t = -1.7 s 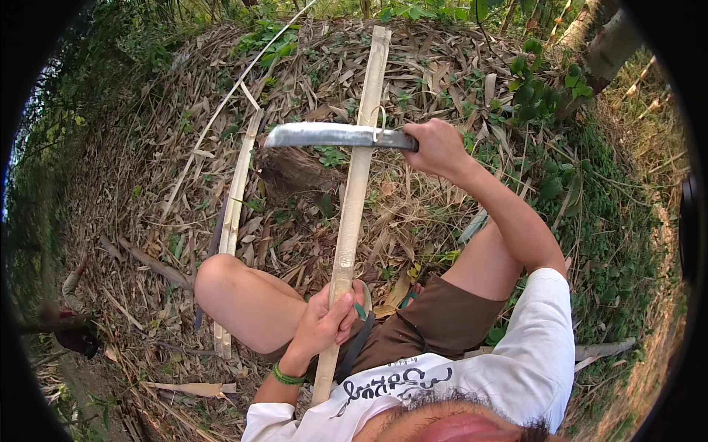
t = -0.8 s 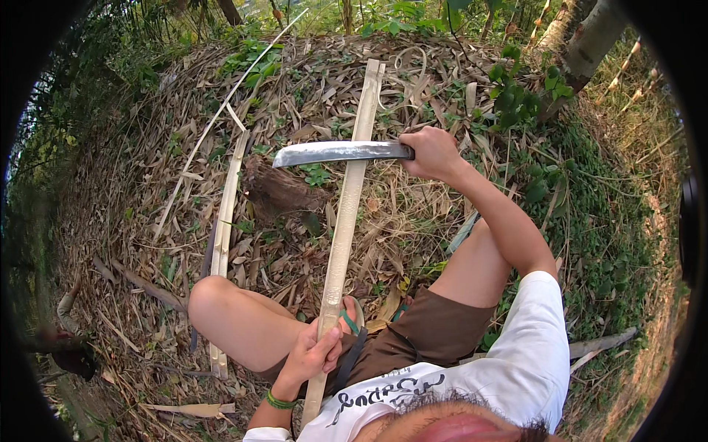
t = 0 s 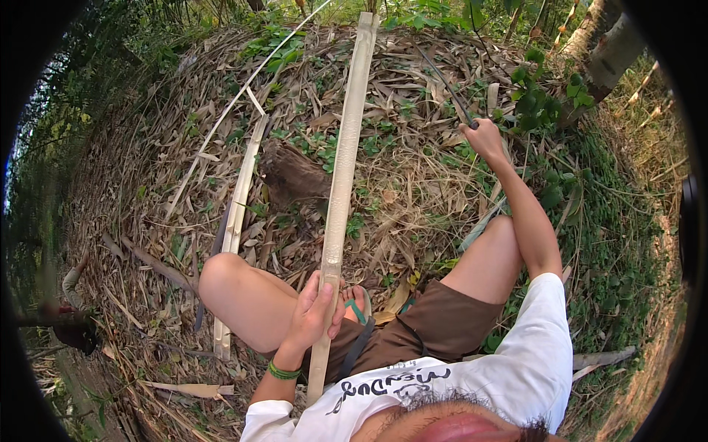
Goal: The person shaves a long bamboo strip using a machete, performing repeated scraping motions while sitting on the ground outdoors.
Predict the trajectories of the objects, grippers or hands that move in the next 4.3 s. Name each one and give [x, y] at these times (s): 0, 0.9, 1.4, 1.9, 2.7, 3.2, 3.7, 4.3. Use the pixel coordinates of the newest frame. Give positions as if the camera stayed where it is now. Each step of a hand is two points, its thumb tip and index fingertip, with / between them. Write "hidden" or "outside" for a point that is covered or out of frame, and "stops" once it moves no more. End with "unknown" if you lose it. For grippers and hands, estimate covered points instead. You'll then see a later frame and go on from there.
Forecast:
steel machete: [452, 93] [330, 203] [343, 174] [391, 91] [414, 83] [468, 87] [384, 103] [343, 163]
long flat bamboo strip, pale with one dark side: [341, 193] [341, 201] [349, 194] [368, 195] [376, 216] [387, 221] [356, 196] [349, 193]
left hand: [327, 281]/[341, 283] [339, 233]/[351, 249] [343, 261]/[353, 272] [342, 294]/[359, 301] [342, 324]/[347, 335] [343, 333]/[356, 339] [333, 260]/[342, 286] [342, 256]/[351, 280]
right hand: [462, 126]/[471, 135] [392, 190]/[398, 180] [404, 166]/[415, 160] [428, 131]/[440, 131] [443, 119]/[453, 121] [473, 113]/[479, 122] [420, 142]/[428, 142] [397, 180]/[410, 174]

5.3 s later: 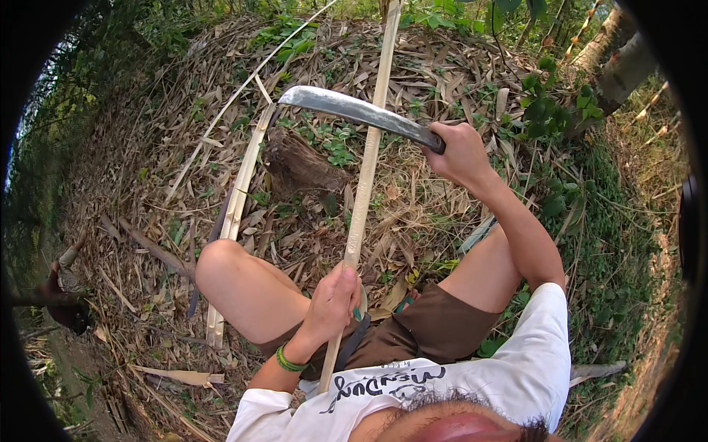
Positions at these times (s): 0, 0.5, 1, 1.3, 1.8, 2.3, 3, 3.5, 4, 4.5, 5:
steel machete: [374, 115] [356, 156] [359, 156] [402, 97] [410, 94] [429, 86] [408, 107] [409, 106] [487, 94] [373, 124] [359, 129]
long flat bamboo strip, pale with one dark side: [364, 190] [362, 184] [368, 188] [380, 201] [380, 202] [381, 214] [367, 219] [368, 227] [353, 209] [358, 203] [350, 189]
left hand: [348, 266]/[355, 286] [348, 272]/[354, 290] [349, 286]/[359, 296] [351, 301]/[359, 311] [348, 305]/[361, 305] [346, 319]/[351, 328] [339, 319]/[345, 328] [340, 311]/[339, 329] [330, 309]/[336, 316] [330, 272]/[338, 296] [329, 269]/[338, 294]
right hand: [421, 150]/[433, 147] [416, 167]/[424, 162] [418, 159]/[430, 157] [441, 138]/[449, 136] [446, 134]/[454, 131] [457, 123]/[465, 125] [450, 128]/[454, 124] [448, 136]/[453, 133] [488, 124]/[493, 133] [420, 154]/[429, 152] [406, 174]/[418, 167]

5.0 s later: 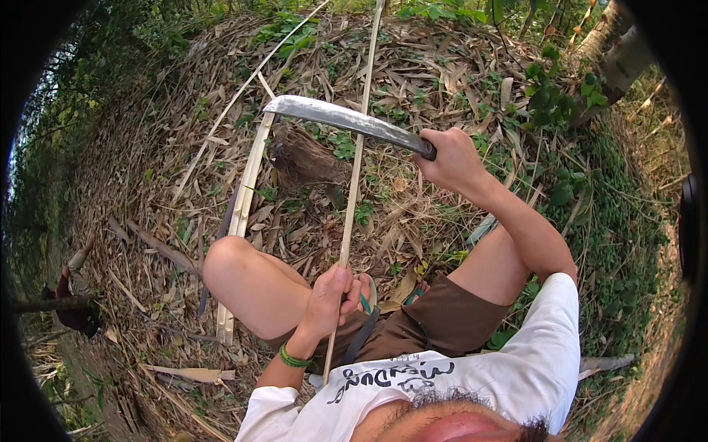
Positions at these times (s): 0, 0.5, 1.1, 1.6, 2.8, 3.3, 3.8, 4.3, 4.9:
steel machete: [363, 123] [346, 193] [337, 217] [353, 163] [424, 96] [485, 91] [477, 73] [451, 71] [466, 80]
long flat bamboo strip, pale with one dark side: [355, 182] [349, 177] [352, 180] [357, 190] [376, 226] [386, 220] [360, 199] [376, 198] [389, 199]
left hand: [336, 263]/[346, 288] [336, 257]/[343, 284] [334, 263]/[345, 286] [341, 274]/[351, 298] [339, 305]/[343, 328] [333, 326]/[338, 343] [307, 291]/[325, 319] [325, 269]/[339, 303] [341, 267]/[370, 292]
right hand: [411, 167]/[423, 159] [409, 193]/[414, 182] [401, 201]/[407, 190] [414, 175]/[424, 170] [460, 120]/[462, 118] [493, 117]/[499, 121] [470, 110]/[478, 122] [435, 104]/[425, 110] [443, 99]/[434, 103]

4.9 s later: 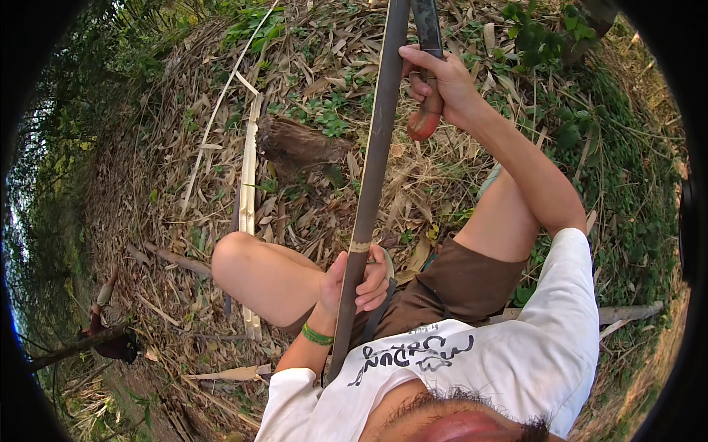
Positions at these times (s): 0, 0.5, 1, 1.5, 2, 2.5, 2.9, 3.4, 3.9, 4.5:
steel machete: [427, 28] [414, 20] [331, 200] [329, 133] [331, 180] [386, 29] [356, 81] [394, 37] [478, 12] [460, 20]
long flat bamboo strip, pale with one dark side: [374, 168] [362, 161] [325, 154] [324, 160] [325, 154] [350, 165] [340, 159] [358, 168] [384, 164] [361, 148]
left hand: [337, 246]/[370, 268] [356, 256]/[366, 259] [336, 220]/[350, 228] [336, 231]/[349, 242] [336, 238]/[348, 249] [347, 267]/[356, 277] [342, 263]/[351, 273] [350, 279]/[356, 290] [358, 298]/[360, 307] [352, 259]/[366, 272]
right hand: [407, 52]/[399, 59] [399, 65]/[403, 69] [386, 165]/[393, 156] [388, 127]/[401, 120] [393, 138]/[401, 128] [426, 60]/[437, 60] [408, 100]/[421, 95] [432, 70]/[439, 66] [486, 54]/[493, 68] [469, 58]/[476, 67]

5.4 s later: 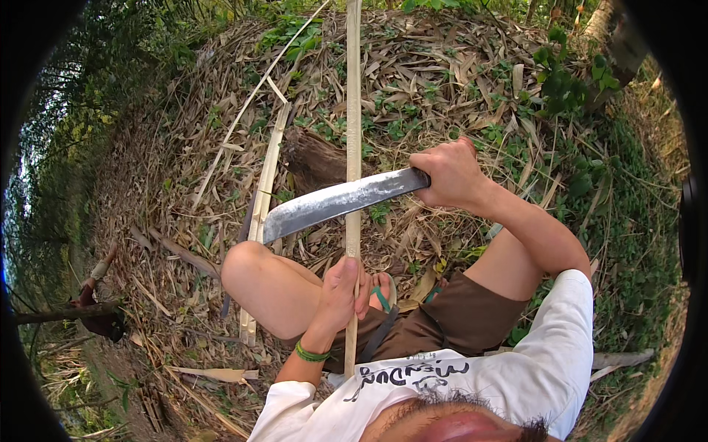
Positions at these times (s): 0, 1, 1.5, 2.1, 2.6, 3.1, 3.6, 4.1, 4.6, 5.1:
steel machete: [360, 193] [375, 159] [405, 97] [446, 57] [449, 62] [357, 241] [351, 238] [351, 233] [359, 169] [374, 136]
long flat bamboo strip, pale with one dark side: [354, 171] [361, 185] [376, 196] [379, 213] [362, 193] [360, 184] [363, 185] [365, 181] [362, 190] [368, 188]
left hand: [346, 256]/[361, 281] [349, 280]/[360, 304] [354, 293]/[362, 317] [350, 308]/[355, 331] [337, 274]/[352, 303] [344, 250]/[367, 269] [346, 249]/[366, 274] [351, 249]/[370, 273] [348, 262]/[365, 285] [352, 273]/[366, 292]
right hand: [421, 188]/[426, 177] [430, 161]/[440, 153] [449, 120]/[459, 119] [475, 99]/[482, 101] [474, 107]/[482, 111] [414, 221]/[420, 209] [409, 221]/[417, 208] [409, 217]/[415, 204] [419, 173]/[430, 167] [426, 151]/[437, 149]

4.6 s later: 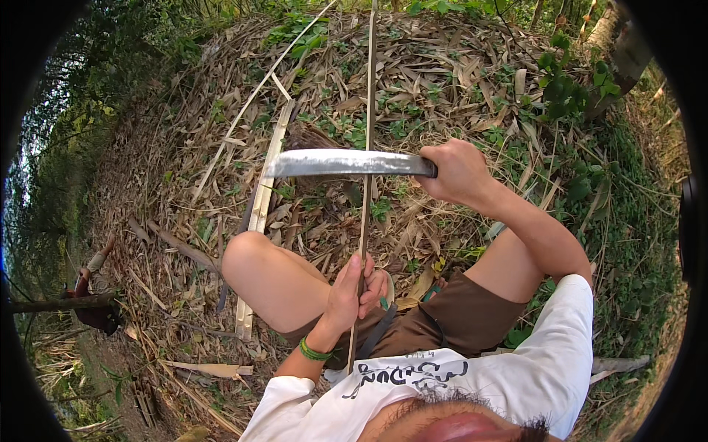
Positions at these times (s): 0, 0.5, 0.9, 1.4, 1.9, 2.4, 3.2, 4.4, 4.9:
steel machete: [364, 162] [380, 132] [407, 89] [470, 65] [487, 84] [438, 74] [346, 217] [374, 132] [402, 88]
long flat bamboo strip, pale with one dark side: [367, 182] [373, 181] [389, 189] [392, 197] [338, 189] [336, 180] [360, 178] [372, 172] [381, 181]
left hand: [351, 253]/[366, 278] [354, 264]/[367, 285] [359, 282]/[369, 301] [353, 296]/[365, 316] [326, 263]/[350, 264] [319, 247]/[348, 255] [348, 209]/[360, 217] [361, 233]/[367, 245] [363, 249]/[367, 261]
right hand: [423, 169]/[434, 163] [431, 148]/[441, 146] [446, 127]/[456, 129] [492, 101]/[500, 107] [503, 117]/[510, 125] [466, 112]/[472, 109] [407, 204]/[415, 194] [430, 154]/[444, 151] [438, 135]/[453, 134]

